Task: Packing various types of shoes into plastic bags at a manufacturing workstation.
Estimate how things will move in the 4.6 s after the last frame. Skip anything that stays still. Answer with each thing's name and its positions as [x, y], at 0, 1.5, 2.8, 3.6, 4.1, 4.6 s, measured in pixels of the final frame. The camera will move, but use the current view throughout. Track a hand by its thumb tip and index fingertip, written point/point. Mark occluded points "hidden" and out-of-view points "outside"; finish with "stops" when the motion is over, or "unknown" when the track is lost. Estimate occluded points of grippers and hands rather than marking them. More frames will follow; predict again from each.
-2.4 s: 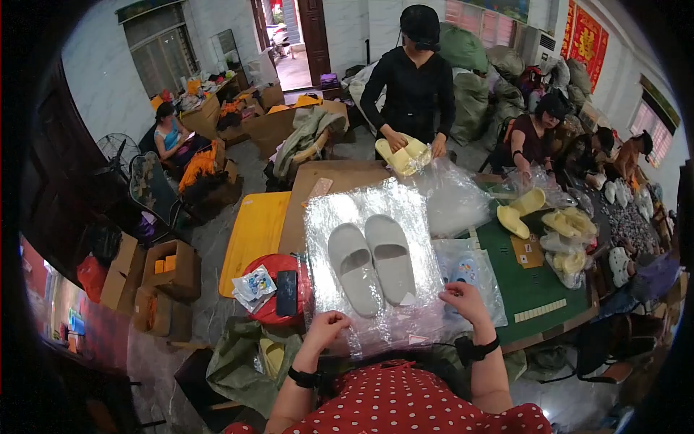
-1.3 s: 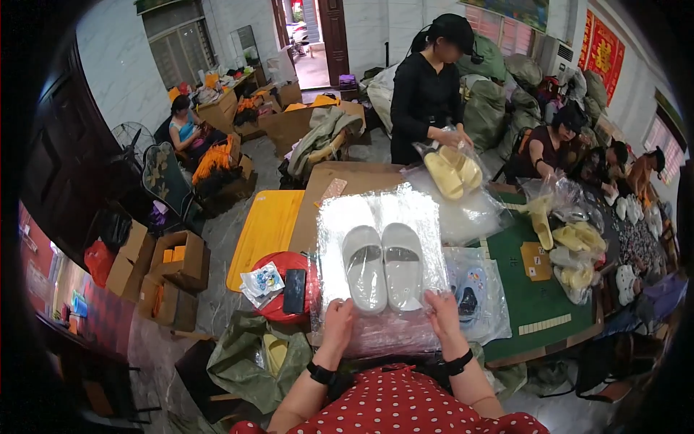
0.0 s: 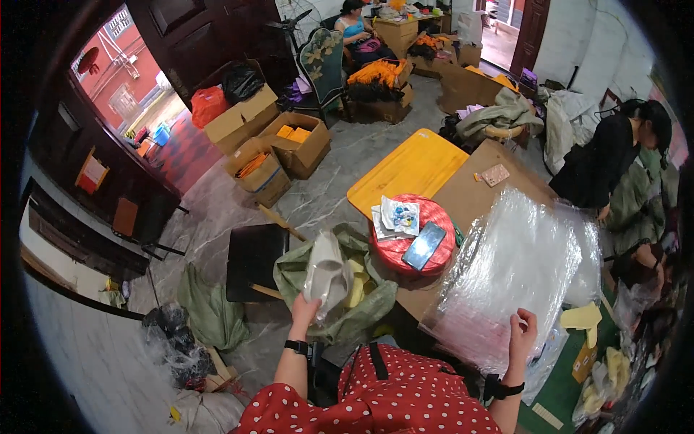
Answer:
pair of grey slippers in a clear bag: [326, 276] [347, 279] stops
pair of blue clogs in a clear bag: [547, 343] [547, 343] [547, 343] [547, 343] [547, 343] [527, 337]
left hand: [318, 297]/[310, 291] [477, 322]/[491, 297] stops
right hand: [514, 317]/[518, 312] [534, 336]/[535, 331] [533, 368]/[533, 369] [513, 382]/[515, 382] [530, 362]/[533, 362] [510, 353]/[525, 365]

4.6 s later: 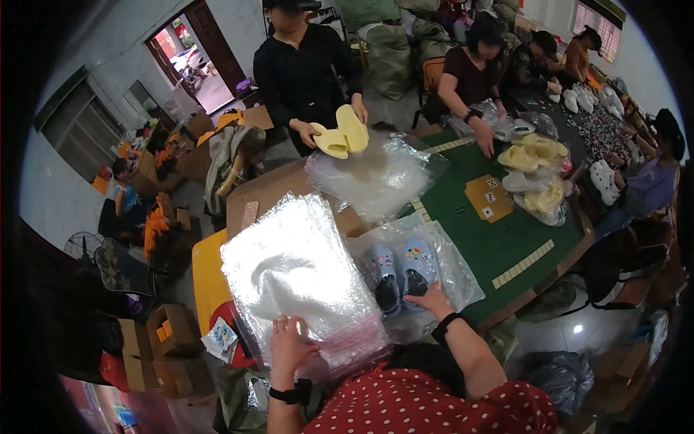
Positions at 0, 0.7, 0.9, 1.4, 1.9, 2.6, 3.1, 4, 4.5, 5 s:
pair of blue clogs in a clear bag: [401, 276] [423, 273] [435, 257] [405, 282] [411, 268] stops
yellow slipper: hidden hidden hidden [456, 164] [462, 167] [469, 171] [481, 180] [474, 215] [491, 246] [439, 231]
yellow slipper: hidden hidden hidden [479, 137] [479, 137] [479, 137] [479, 137] [479, 137] [479, 137] [393, 212]
left hand: [317, 348]/[298, 320] [322, 345]/[301, 317] [323, 344]/[303, 316] [320, 347]/[301, 320] [317, 355]/[295, 328] [310, 360]/[290, 333] [311, 362]/[288, 334] [309, 358]/[288, 330] [319, 348]/[296, 321] [323, 349]/[300, 319]
right hand: [408, 299]/[440, 280] [457, 280]/[458, 272] [466, 276]/[470, 268] [423, 290]/[430, 276] [428, 256]/[436, 235] [461, 207]/[478, 201] [474, 194]/[488, 199] [462, 259]/[466, 250] [494, 239]/[491, 243] [462, 231]/[457, 223]

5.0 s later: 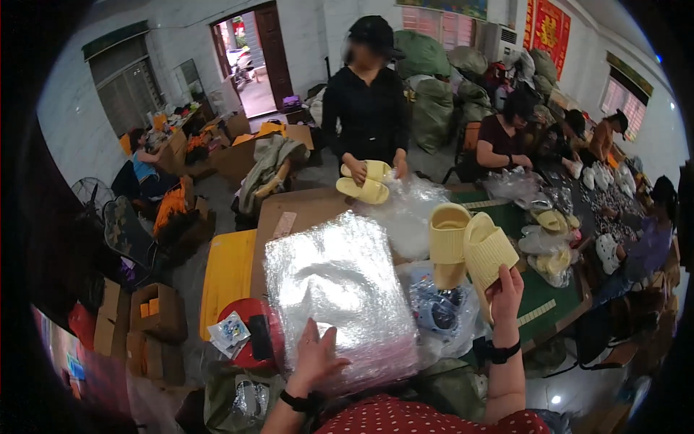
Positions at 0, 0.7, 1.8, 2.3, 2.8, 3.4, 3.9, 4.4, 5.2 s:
yellow slipper: [490, 260] [330, 316] [334, 320] [342, 311] [348, 309] [352, 290] [348, 297] [355, 295] [454, 307]
yellow slipper: [448, 244] [319, 310] [318, 307] [309, 336] [281, 331] [319, 308] [312, 312] [323, 308] [437, 335]
left hand: [347, 361]/[331, 329] [334, 343]/[318, 321] [321, 344]/[315, 326] [327, 351]/[280, 331] [307, 357]/[280, 329] [320, 321]/[316, 303] [330, 343]/[303, 320] [335, 354]/[311, 324] [350, 361]/[346, 336]
right hand: [503, 265]/[498, 259] [332, 328]/[332, 307] [340, 344]/[347, 322] [358, 343]/[372, 308] [365, 342]/[379, 310] [355, 326]/[376, 299] [348, 325]/[364, 304] [338, 297]/[349, 296] [456, 310]/[456, 304]

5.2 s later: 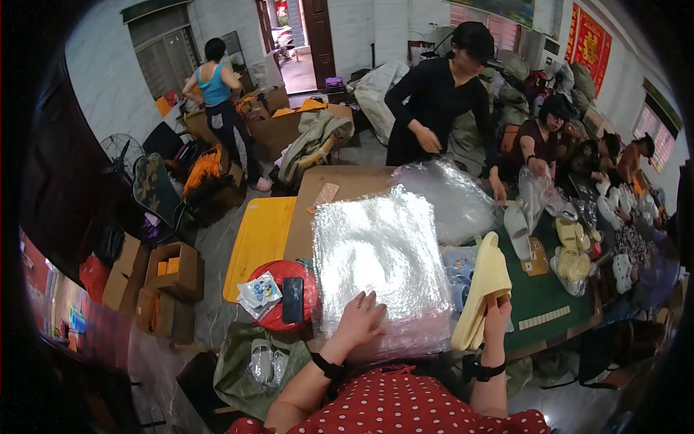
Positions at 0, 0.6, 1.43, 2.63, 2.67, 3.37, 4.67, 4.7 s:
yellow slipper: [491, 284] [491, 296] [436, 314] [433, 284] [428, 281] [396, 261] [403, 262] [403, 262]
yellow slipper: [473, 309] [470, 317] [410, 337] [392, 293] [387, 290] [359, 258] [366, 260] [366, 260]
left hand: [382, 331]/[384, 304] [370, 293]/[374, 295] [377, 297]/[382, 285] [403, 328]/[417, 309] [404, 329]/[419, 310] [353, 335]/[343, 301] [331, 307]/[333, 306] [333, 308]/[334, 307]
right hand: [490, 290]/[490, 285] [486, 304]/[487, 297] [429, 331]/[430, 321] [407, 306]/[413, 297] [404, 303]/[409, 294] [392, 345]/[390, 331] [438, 301]/[437, 294] [438, 301]/[437, 294]

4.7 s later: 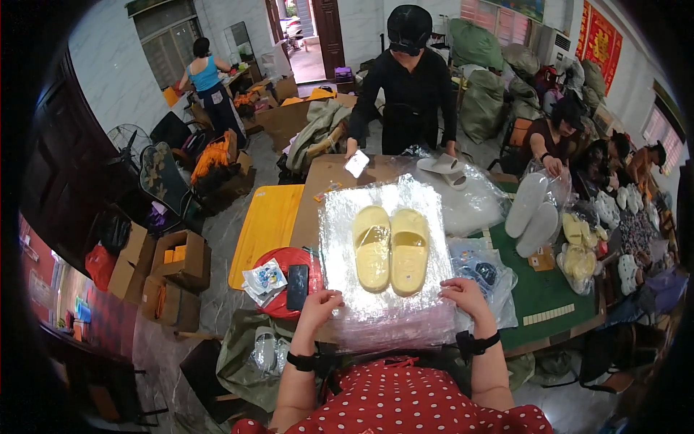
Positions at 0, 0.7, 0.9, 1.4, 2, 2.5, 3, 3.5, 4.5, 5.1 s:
yellow slipper: [409, 252] [413, 251] [412, 254] [406, 253] [407, 255] [413, 255] [409, 257] [406, 255] [291, 277] [279, 359]
yellow slipper: [372, 248] [376, 250] [376, 253] [370, 248] [371, 251] [380, 248] [374, 252] [368, 254] [255, 295] [260, 350]
clear plastic bag: [386, 260] [386, 261] [386, 262] [386, 261] [384, 259] [385, 255] [385, 256] [384, 255] [269, 290] [264, 354]
left hand: [337, 296]/[339, 295] [340, 296]/[342, 292] [347, 310]/[347, 300] [371, 309]/[368, 284] [360, 277]/[337, 274] [372, 285]/[354, 267] [376, 288]/[366, 263] [370, 286]/[364, 267] [298, 326]/[292, 315] [271, 365]/[268, 362]
right hand: [444, 292]/[442, 285] [449, 278]/[451, 277] [443, 288]/[453, 278] [409, 299]/[411, 291] [411, 286]/[433, 271] [413, 286]/[428, 275] [416, 287]/[427, 274] [414, 287]/[426, 273] [392, 297]/[392, 279] [405, 285]/[407, 280]

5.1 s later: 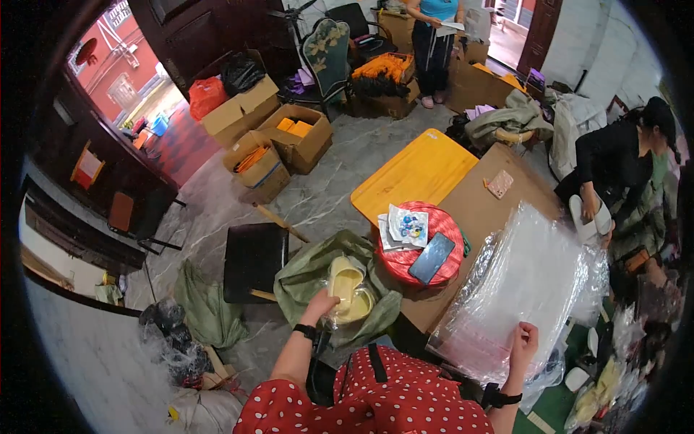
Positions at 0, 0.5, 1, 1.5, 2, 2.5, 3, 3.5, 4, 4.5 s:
yellow slipper: [358, 305] [357, 288] [358, 301] [356, 291] stops
yellow slipper: [344, 283] [349, 269] [350, 281] [349, 274] stops
clear plastic bag: [349, 293] [353, 277] [353, 289] [352, 282] stops
light grey slipper: [577, 379] [577, 379] [577, 379] [577, 379] [577, 379] [577, 379] [577, 379] [579, 381] [619, 389] hidden
light grey slipper: [592, 342] [592, 342] [592, 342] [592, 342] [592, 342] [592, 342] [592, 342] [592, 342] [591, 393] [634, 344]
left hand: [338, 299]/[334, 292] [338, 284]/[329, 277] [339, 304]/[328, 297] [340, 284]/[321, 269] [469, 318]/[480, 289] [475, 337]/[488, 303] [471, 336]/[485, 303] [474, 337]/[488, 304] [475, 334]/[491, 302] [486, 337]/[499, 303]
right hand: [518, 328]/[521, 325] [515, 335]/[519, 332] [515, 334]/[519, 333] [512, 334]/[516, 330] [537, 352]/[544, 347] [558, 385]/[554, 384] [561, 380]/[559, 376] [569, 385]/[566, 384] [595, 412]/[596, 409] unknown

